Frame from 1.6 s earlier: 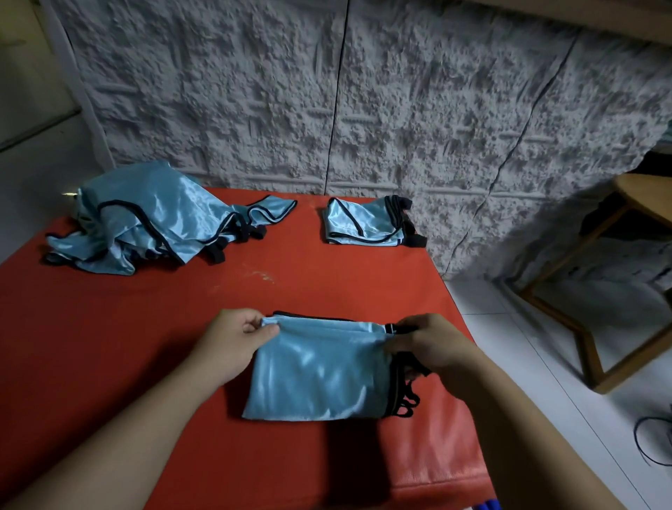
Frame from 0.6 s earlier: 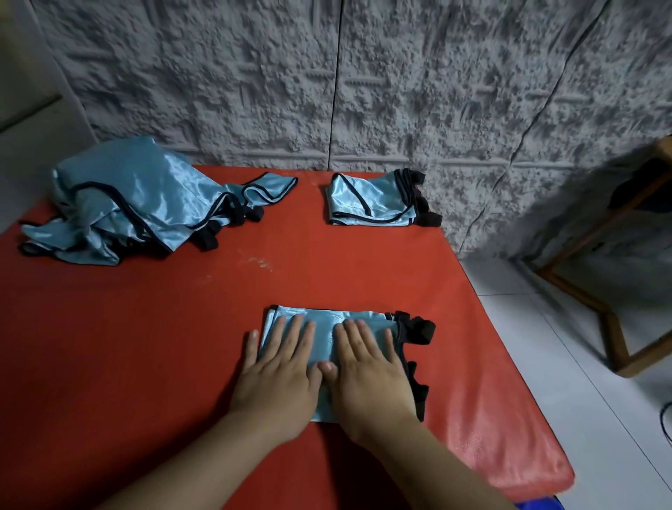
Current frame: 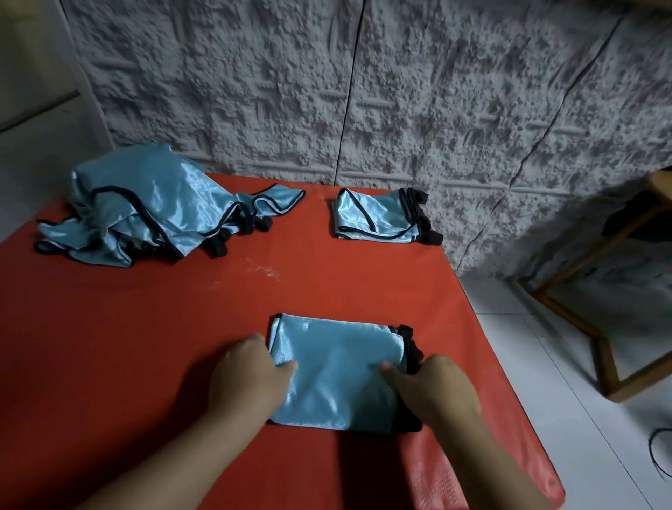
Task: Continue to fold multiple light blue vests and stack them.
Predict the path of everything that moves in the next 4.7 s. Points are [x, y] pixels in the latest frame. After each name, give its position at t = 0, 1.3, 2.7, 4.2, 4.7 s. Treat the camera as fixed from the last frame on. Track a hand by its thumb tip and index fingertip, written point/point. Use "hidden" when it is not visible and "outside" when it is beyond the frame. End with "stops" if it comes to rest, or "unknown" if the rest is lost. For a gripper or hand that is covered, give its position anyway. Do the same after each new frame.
light blue satin vest: [338, 373] [332, 360] [338, 354] [326, 361] [322, 354]
left hand: [292, 359]/[270, 355] [286, 326]/[282, 306] [341, 367]/[327, 330] [281, 347]/[263, 354] [280, 339]/[262, 348]
right hand: [382, 362]/[415, 380] [390, 336]/[387, 339] [373, 316]/[375, 323] [374, 357]/[401, 384] [371, 360]/[380, 361]

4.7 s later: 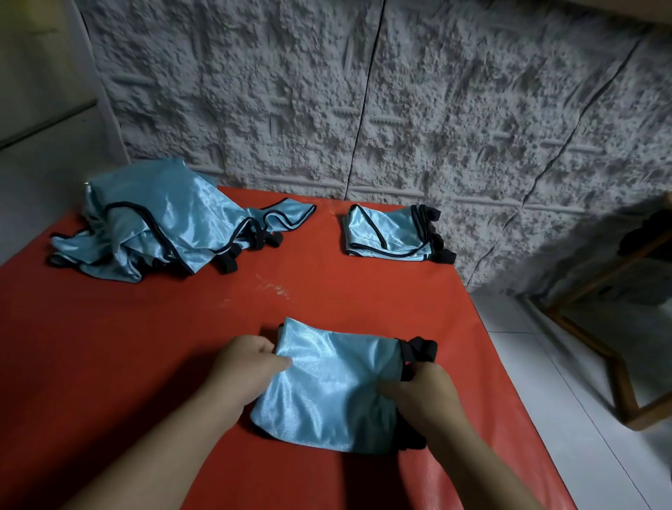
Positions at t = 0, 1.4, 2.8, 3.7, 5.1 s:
light blue satin vest: [336, 389] [379, 295] [382, 220] stops
light blue satin vest: [163, 216] [163, 216] [162, 218] [226, 265] [260, 385]
left hand: [290, 364]/[271, 373] [323, 289]/[330, 282] [240, 249]/[241, 234] [198, 243]/[187, 235] [126, 374]/[138, 370]
right hand: [383, 387]/[393, 388] [412, 313]/[404, 310] [241, 256]/[243, 238] [317, 192]/[299, 223] [375, 348]/[378, 347]

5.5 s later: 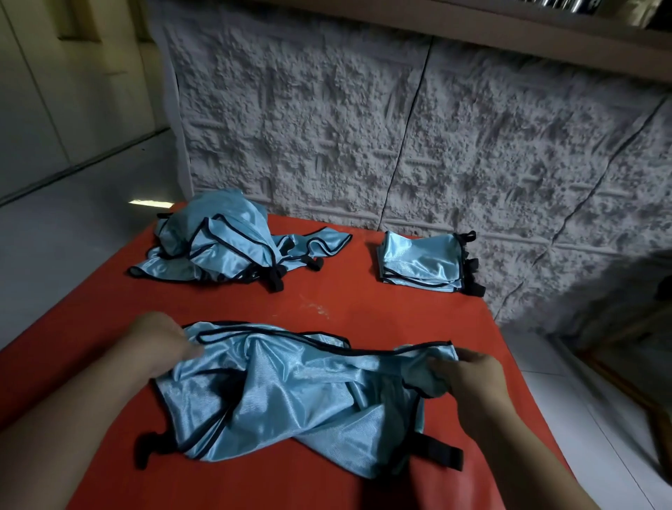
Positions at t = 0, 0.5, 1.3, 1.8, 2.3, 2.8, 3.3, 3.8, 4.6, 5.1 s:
light blue satin vest: [299, 391] [304, 391] [305, 385] [311, 390] [309, 396] [313, 397] [346, 371] hidden [356, 338] [349, 365]
left hand: [202, 357]/[176, 356] [243, 302]/[230, 313] [241, 285]/[233, 284] [258, 293]/[252, 283] [255, 264]/[256, 272] [250, 299]/[253, 290] unknown
right hand: [430, 370]/[429, 356] [436, 343]/[440, 356] [451, 324]/[439, 318] [455, 316]/[454, 317] [437, 328]/[425, 324] [453, 340]/[445, 319] unknown

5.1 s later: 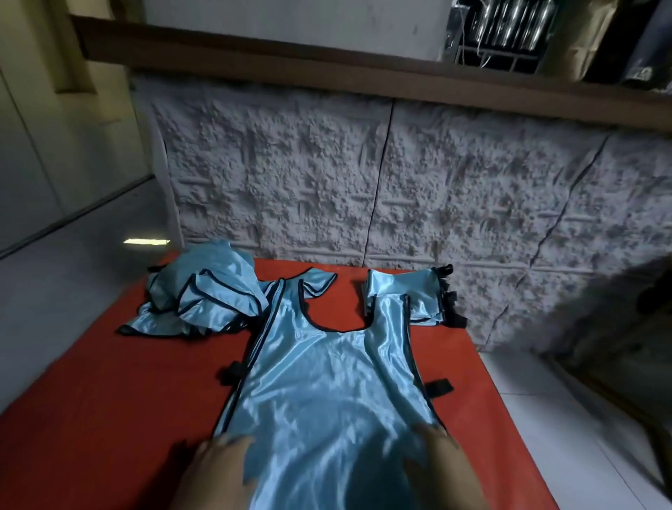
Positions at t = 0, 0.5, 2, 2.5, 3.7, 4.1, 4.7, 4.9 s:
light blue satin vest: [336, 410] [332, 445] [320, 450] [320, 449] [319, 437] [318, 429] stops

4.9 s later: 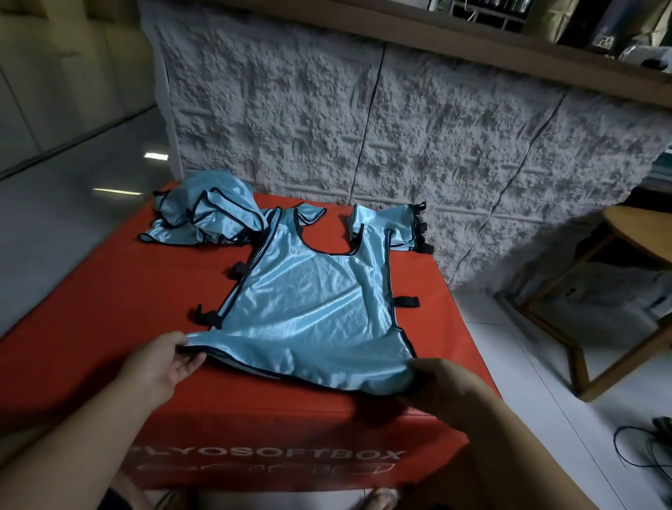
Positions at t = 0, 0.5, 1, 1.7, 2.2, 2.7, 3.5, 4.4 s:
light blue satin vest: [313, 310] [315, 315] [319, 307] [327, 306] [334, 309] [339, 321] [346, 348] [322, 324]
left hand: [190, 343]/[193, 341] [186, 371]/[195, 361] [194, 353]/[201, 344] [205, 334]/[219, 327] [208, 330]/[189, 348] [208, 301]/[202, 321] [194, 300]/[188, 316] [248, 255]/[253, 255]
right hand: [405, 365]/[397, 371] [419, 382]/[419, 382] [435, 357]/[437, 373] [440, 344]/[445, 360] [457, 330]/[459, 341] [485, 338]/[471, 331] [502, 325]/[538, 358] [419, 279]/[423, 292]

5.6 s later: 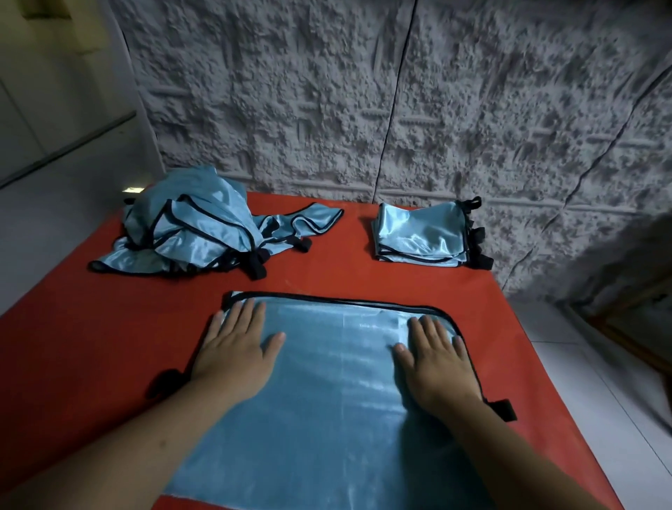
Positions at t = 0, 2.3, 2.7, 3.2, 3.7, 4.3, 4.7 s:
light blue satin vest: [336, 405] hidden [305, 403] [368, 404] [391, 405] [393, 409] [399, 405]

